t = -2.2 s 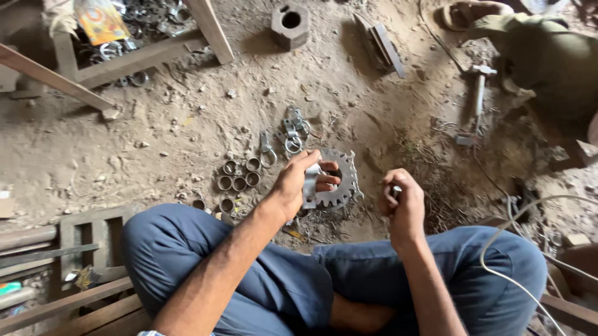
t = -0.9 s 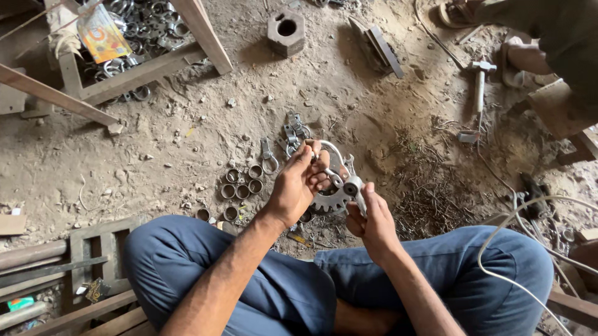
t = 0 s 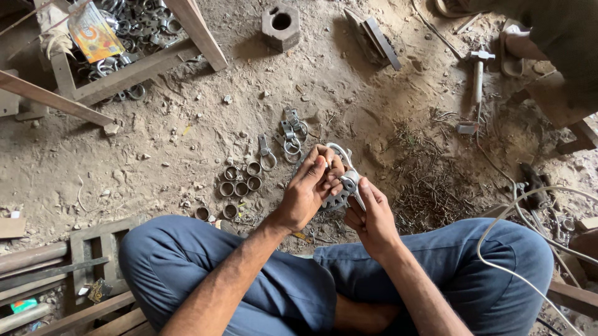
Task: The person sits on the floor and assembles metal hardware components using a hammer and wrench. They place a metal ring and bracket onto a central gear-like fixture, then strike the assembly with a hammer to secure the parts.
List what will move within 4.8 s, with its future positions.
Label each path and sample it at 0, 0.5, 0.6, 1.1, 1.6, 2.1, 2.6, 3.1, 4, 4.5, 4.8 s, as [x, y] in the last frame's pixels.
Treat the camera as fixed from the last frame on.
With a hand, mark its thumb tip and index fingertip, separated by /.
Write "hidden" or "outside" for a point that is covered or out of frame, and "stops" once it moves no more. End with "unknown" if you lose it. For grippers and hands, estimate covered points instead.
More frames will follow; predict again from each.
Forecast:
silver metal ring: [335, 162] [339, 162] [339, 163] [333, 161] [337, 166] [345, 158] [334, 144] [328, 154] [336, 167] [332, 173] [327, 162]
bent silver metal bracket: [353, 188] [355, 183] [351, 188] [352, 191] [361, 192] [365, 191] [342, 187] [324, 192] [331, 191] [328, 185] [311, 193]
small metal rivet pin: hidden hidden hidden hidden hidden hidden [372, 196] [371, 181] [348, 185] [339, 187] [335, 185]
left hand: [320, 155]/[328, 166] [323, 158]/[333, 166] [327, 160]/[336, 169] [314, 155]/[323, 164] [309, 153]/[318, 159] [332, 164]/[345, 176] [322, 163]/[341, 168] [315, 169]/[330, 173] [332, 169]/[337, 175] [325, 168]/[333, 182] [312, 168]/[321, 182]
right hand: [363, 180]/[346, 181] [365, 182]/[353, 178] [365, 183]/[355, 180] [349, 193]/[351, 177] [344, 193]/[359, 175] [349, 193]/[369, 171] [364, 194]/[367, 171] [370, 184]/[371, 169] [359, 191]/[361, 181] [350, 199]/[348, 189] [340, 210]/[335, 191]

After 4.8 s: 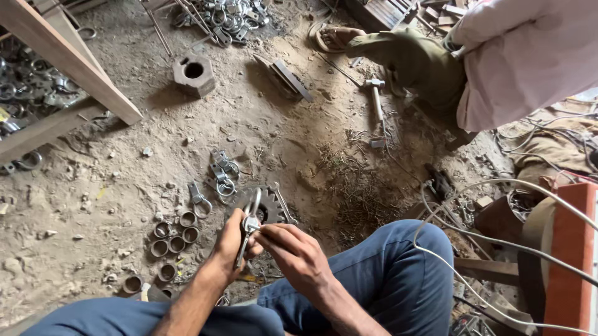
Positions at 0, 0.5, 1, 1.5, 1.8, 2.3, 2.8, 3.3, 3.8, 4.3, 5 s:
silver metal ring: [255, 203] [254, 201] [252, 197] [244, 214] [252, 214] [256, 213] [239, 208] [255, 203] [260, 210] [257, 213] [253, 218]
bent silver metal bracket: [247, 238] [250, 230] [252, 230] [244, 232] [238, 225] [258, 210] [258, 212] [288, 195] [281, 204] [276, 207] [273, 212]
small metal rivet pin: [259, 229] [258, 231] [263, 223] [275, 206] [295, 197] [287, 222] [290, 218] [321, 194] [310, 195] [308, 198] [298, 204]
left hand: [242, 213]/[253, 225] [227, 201]/[244, 221] [235, 200]/[252, 216] [230, 202]/[243, 213] [229, 201]/[238, 207] [261, 214]/[257, 203] [258, 208]/[245, 199] [278, 226]/[255, 197] [268, 224]/[260, 200] [267, 222]/[257, 201] [269, 225]/[258, 211]
right hand: [269, 251]/[259, 235] [269, 237]/[267, 229] [272, 230]/[271, 219] [285, 214]/[281, 201] [298, 205]/[294, 197] [284, 226]/[285, 217] [293, 220]/[288, 219] [301, 193]/[300, 199] [292, 195]/[296, 199] [291, 199]/[295, 208] [281, 207]/[285, 202]

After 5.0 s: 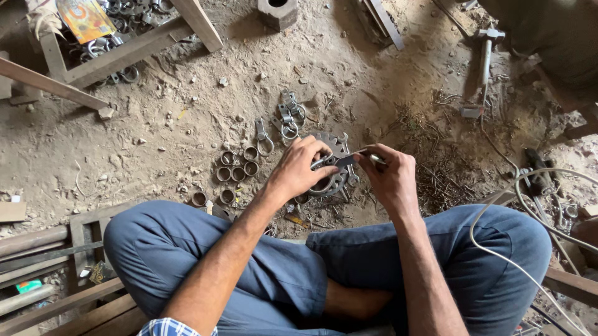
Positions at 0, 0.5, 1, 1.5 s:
silver metal ring: [322, 162] [327, 165] [331, 172] [331, 172]
bent silver metal bracket: [347, 161] [354, 161] [348, 164] [337, 128]
small metal rivet pin: [376, 159] [376, 157] [383, 157] [379, 141]
left hand: [337, 173]/[329, 157] [341, 174]/[339, 155] [354, 184]/[335, 172] [326, 142]/[331, 158]
right hand: [357, 157]/[361, 153] [363, 151]/[363, 158] [366, 145]/[366, 158] [384, 142]/[378, 137]

